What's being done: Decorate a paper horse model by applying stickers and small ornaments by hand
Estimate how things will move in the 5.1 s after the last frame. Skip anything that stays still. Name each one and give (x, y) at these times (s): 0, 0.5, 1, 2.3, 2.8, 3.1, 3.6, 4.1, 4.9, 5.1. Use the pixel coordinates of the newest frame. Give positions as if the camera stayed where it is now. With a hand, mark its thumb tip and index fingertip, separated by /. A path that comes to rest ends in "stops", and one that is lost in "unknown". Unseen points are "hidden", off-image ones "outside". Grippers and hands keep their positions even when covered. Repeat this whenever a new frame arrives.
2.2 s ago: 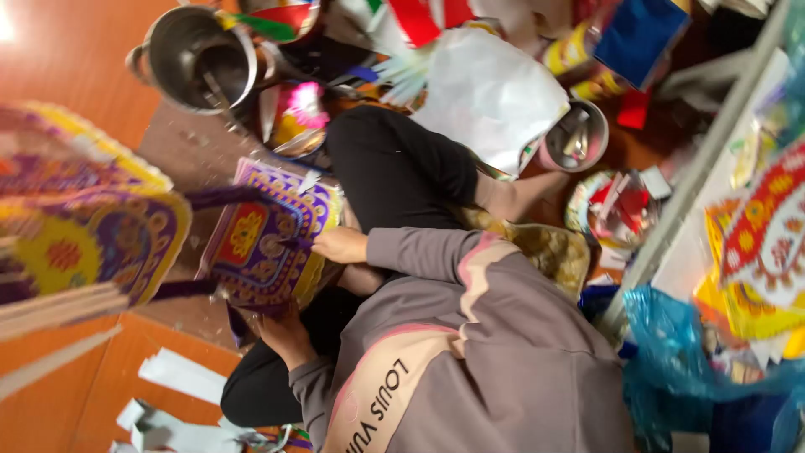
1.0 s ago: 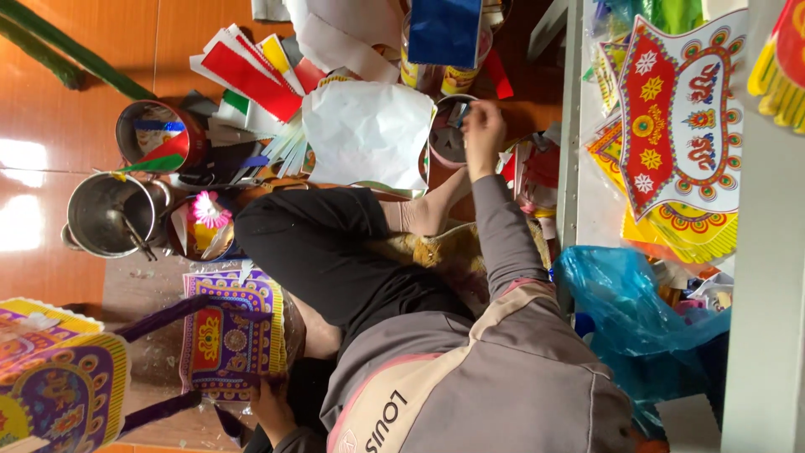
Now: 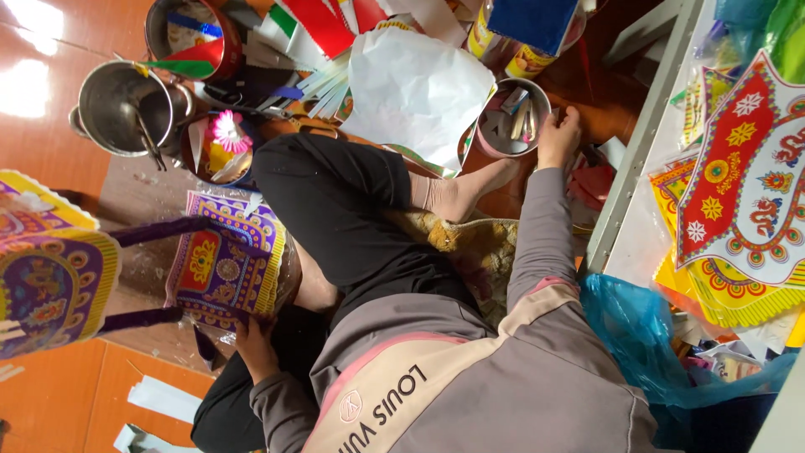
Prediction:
white paper sheet: (415, 98) (415, 98) (414, 97) (363, 81) stops
bunch of red paper pieces: (589, 180) (589, 180) (589, 180) (581, 182) (581, 180) (598, 170) (605, 178) (607, 183) (561, 167) (561, 169)
right hand: (554, 112)/(569, 104) (564, 131)/(569, 118) (453, 137)/(458, 141) (555, 206)/(598, 177) (554, 203)/(597, 172) (603, 175)/(598, 171) (623, 175)/(618, 162) (602, 182)/(610, 171) (567, 174)/(580, 168) (543, 180)/(575, 171)

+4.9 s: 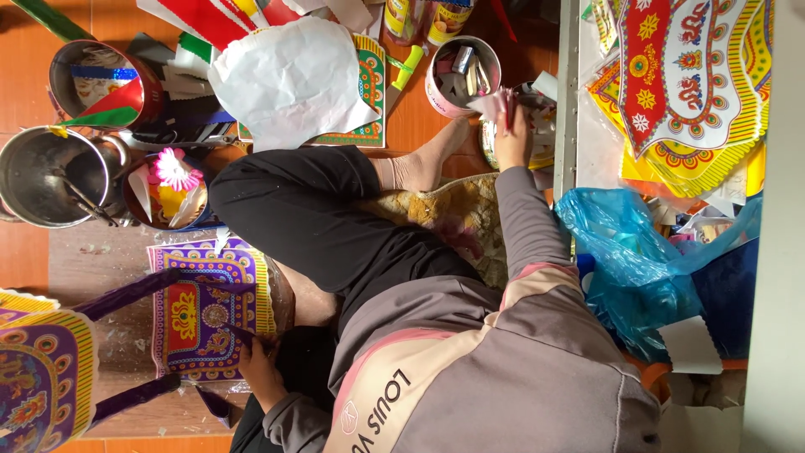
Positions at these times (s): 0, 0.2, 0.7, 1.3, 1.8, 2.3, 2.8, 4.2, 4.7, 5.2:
bunch of red paper pieces: (498, 106) (499, 108) (500, 40) (497, 11) (493, 27) stops
clear plastic tub of gold ornaments: hidden hidden hidden hidden hidden (521, 118) (463, 103) (202, 126) stops
thin glue stick: (88, 203) (88, 203) (88, 203) (88, 203) (88, 203) (88, 203) (88, 203) (97, 221) (80, 212) (145, 256)
left hand: (254, 337)/(255, 330) (254, 337)/(253, 331) (253, 339)/(252, 334) (265, 342)/(255, 343) (264, 336)/(258, 333) (258, 341)/(257, 336) (252, 338)/(240, 336) (253, 349)/(260, 345) (217, 383)/(233, 369) (222, 388)/(222, 381)
right hand: (506, 110)/(515, 103) (487, 123)/(512, 107) (513, 60)/(511, 53) (479, 32)/(487, 32) (491, 58)/(505, 28) (509, 138)/(508, 144) (442, 127)/(443, 128) (117, 234)/(104, 227) (110, 215)/(101, 215) (184, 257)/(170, 270)

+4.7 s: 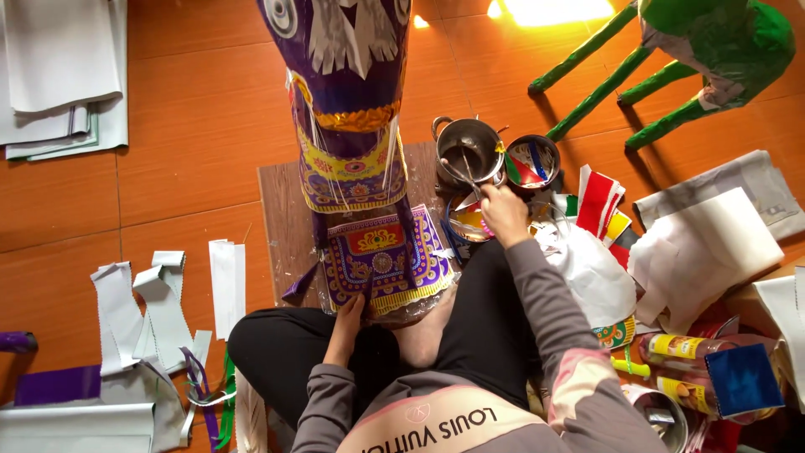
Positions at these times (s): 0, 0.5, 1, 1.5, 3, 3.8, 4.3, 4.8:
thin glue stick: (470, 174) (460, 222) (420, 294) (408, 301) (388, 308) (472, 182) stops
purple paper horse ear: hidden hidden (317, 294) (303, 309) (334, 297) (396, 303) (427, 323) (426, 318)
left hand: (365, 293)/(363, 296) (362, 298)/(355, 291) (326, 306)/(324, 291) (310, 316)/(306, 301) (339, 313)/(329, 296) (384, 310)/(388, 299) (409, 328)/(416, 317) (415, 322)/(419, 312)
right hand: (487, 199)/(480, 191) (480, 255)/(465, 247) (429, 309)/(419, 302) (425, 316)/(414, 307) (434, 314)/(417, 311) (416, 275)/(409, 278) (443, 308)/(445, 306) (551, 231)/(549, 232)

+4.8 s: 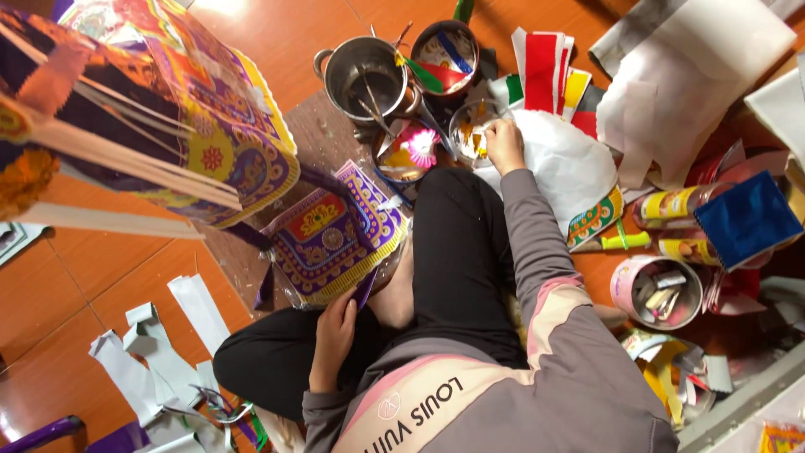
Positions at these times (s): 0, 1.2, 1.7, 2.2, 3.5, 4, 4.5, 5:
purple paper horse ear: (364, 291) (335, 271) (349, 299) (330, 285) (354, 293) (328, 275) (334, 272) (339, 268)
purple paper horse ear: hidden hidden hidden hidden hidden (347, 237) (325, 256) (356, 284)
left hand: (351, 300)/(357, 286) (331, 304)/(337, 279) (316, 338)/(328, 322) (318, 323)/(306, 303) (336, 313)/(337, 304) (314, 284)/(313, 278) (324, 278)/(321, 268) (348, 287)/(351, 275)
right hand: (488, 131)/(487, 133) (350, 262)/(348, 259) (331, 318)/(322, 307) (318, 309)/(319, 303) (335, 298)/(332, 257) (369, 250)/(356, 245) (365, 278)/(335, 259) (361, 276)/(360, 269)

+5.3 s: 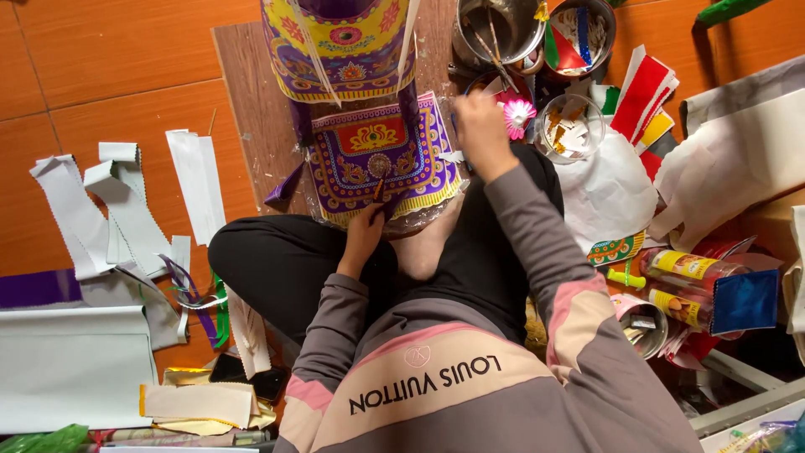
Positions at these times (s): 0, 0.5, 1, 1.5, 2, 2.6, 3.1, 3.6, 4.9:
thin glue stick: (491, 57) (499, 38) (478, 61) (427, 219) (467, 171) (506, 54) stops
purple paper horse ear: (391, 208) (384, 190) (364, 203) (360, 199) (359, 210) (302, 207) (318, 207) (315, 206) (392, 233)
left hand: (381, 214)/(384, 204) (381, 202)/(384, 196) (359, 216)/(360, 204) (358, 218)/(353, 200) (357, 225)/(355, 210) (305, 240)/(307, 234) (319, 235)/(323, 221) (317, 235)/(321, 221) (378, 238)/(380, 227)
right hand: (462, 122)/(462, 121) (515, 69)/(512, 66) (516, 107)/(500, 88) (470, 249)/(457, 237) (494, 200)/(484, 190) (572, 107)/(574, 94) (575, 139)/(571, 136) (568, 138)/(563, 132) (394, 257)/(385, 213)

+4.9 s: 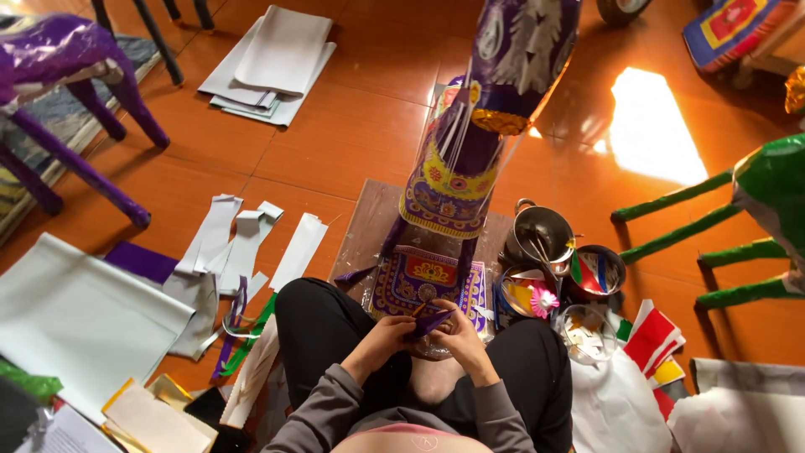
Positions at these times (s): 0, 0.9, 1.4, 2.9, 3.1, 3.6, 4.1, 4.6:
purple paper horse ear: (430, 322) (419, 317) (412, 311) (423, 302) (421, 304) (419, 303) (419, 313) (416, 321)
left hand: (418, 324)/(420, 322) (409, 320)/(412, 322) (402, 314)/(409, 311) (417, 312)/(417, 306) (417, 313)/(417, 305) (415, 312)/(416, 308) (416, 320)/(417, 317) (414, 333)/(416, 328)
right hand: (427, 335)/(434, 300) (426, 330)/(425, 324) (433, 325)/(432, 319) (420, 306)/(436, 280) (421, 307)/(437, 279) (420, 312)/(432, 282) (421, 319)/(428, 292) (421, 327)/(429, 301)

